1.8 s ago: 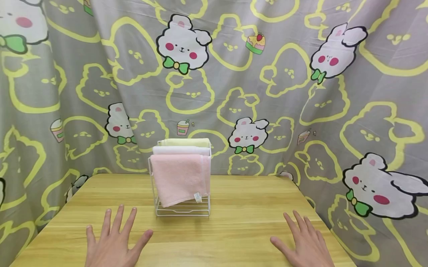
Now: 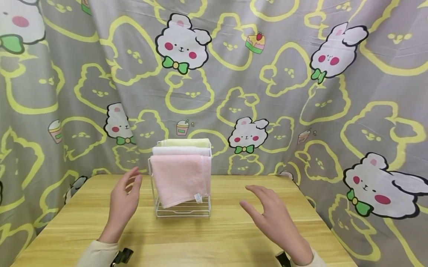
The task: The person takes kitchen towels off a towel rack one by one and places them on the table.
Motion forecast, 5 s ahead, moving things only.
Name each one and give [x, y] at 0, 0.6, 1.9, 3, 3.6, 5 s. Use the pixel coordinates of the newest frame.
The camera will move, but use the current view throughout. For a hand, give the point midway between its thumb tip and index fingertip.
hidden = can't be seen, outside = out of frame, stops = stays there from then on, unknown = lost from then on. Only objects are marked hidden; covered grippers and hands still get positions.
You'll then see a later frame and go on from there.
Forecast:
pink towel: [181, 179] [181, 179] [181, 179] [180, 180] [179, 178] [181, 168]
left hand: [138, 172] [147, 169] [151, 173] stops
right hand: [244, 196] [226, 179] [183, 153] [174, 160] [175, 158] [180, 147]

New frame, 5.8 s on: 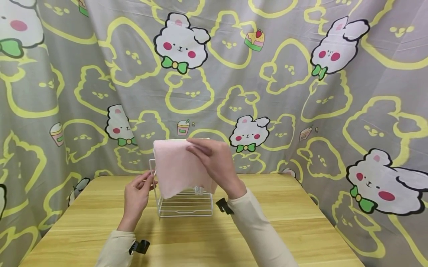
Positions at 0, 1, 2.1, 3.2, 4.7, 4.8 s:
pink towel: [184, 167] [187, 183] [189, 217] [182, 247] [187, 241] [186, 241]
right hand: [186, 146] [194, 161] [193, 192] [180, 224] [186, 214] [185, 214]

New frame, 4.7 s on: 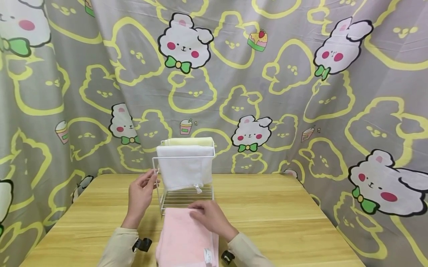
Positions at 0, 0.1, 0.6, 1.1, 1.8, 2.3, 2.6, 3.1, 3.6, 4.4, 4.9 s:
right hand: [188, 212] [187, 213] [189, 214] [191, 210] [192, 184] [193, 160] [192, 148] [186, 142] [187, 146] [189, 145] [189, 141]

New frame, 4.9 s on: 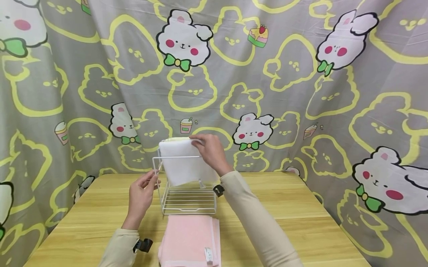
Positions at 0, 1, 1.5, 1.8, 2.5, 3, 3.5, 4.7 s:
white towel: [188, 162] [186, 149] [190, 141] [193, 149] [206, 168] [219, 177] [228, 191] [240, 208]
right hand: [189, 140] [192, 127] [201, 121] [206, 124] [221, 138] [233, 149] [239, 166] [244, 180]

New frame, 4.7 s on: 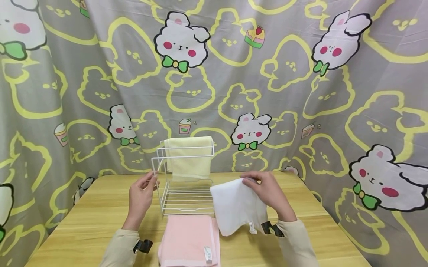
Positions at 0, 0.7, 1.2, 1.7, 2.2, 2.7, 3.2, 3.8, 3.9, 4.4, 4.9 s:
right hand: [242, 180] [244, 177] [242, 181] [244, 180] [246, 179] [245, 174] [243, 167] [225, 147] [221, 143] [203, 132] [194, 134]

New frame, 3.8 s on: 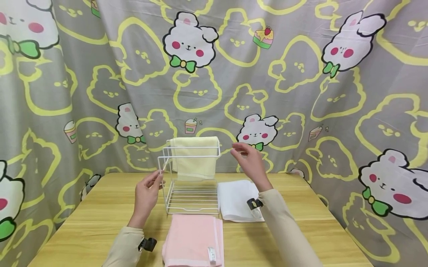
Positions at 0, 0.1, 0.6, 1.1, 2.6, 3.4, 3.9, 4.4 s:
pale yellow towel: [195, 158] [195, 158] [195, 158] [195, 158] [197, 152] [199, 138] [201, 138] [206, 153]
right hand: [231, 148] [227, 144] [210, 133] [200, 134] [200, 133] [206, 121] [212, 123] [226, 138]

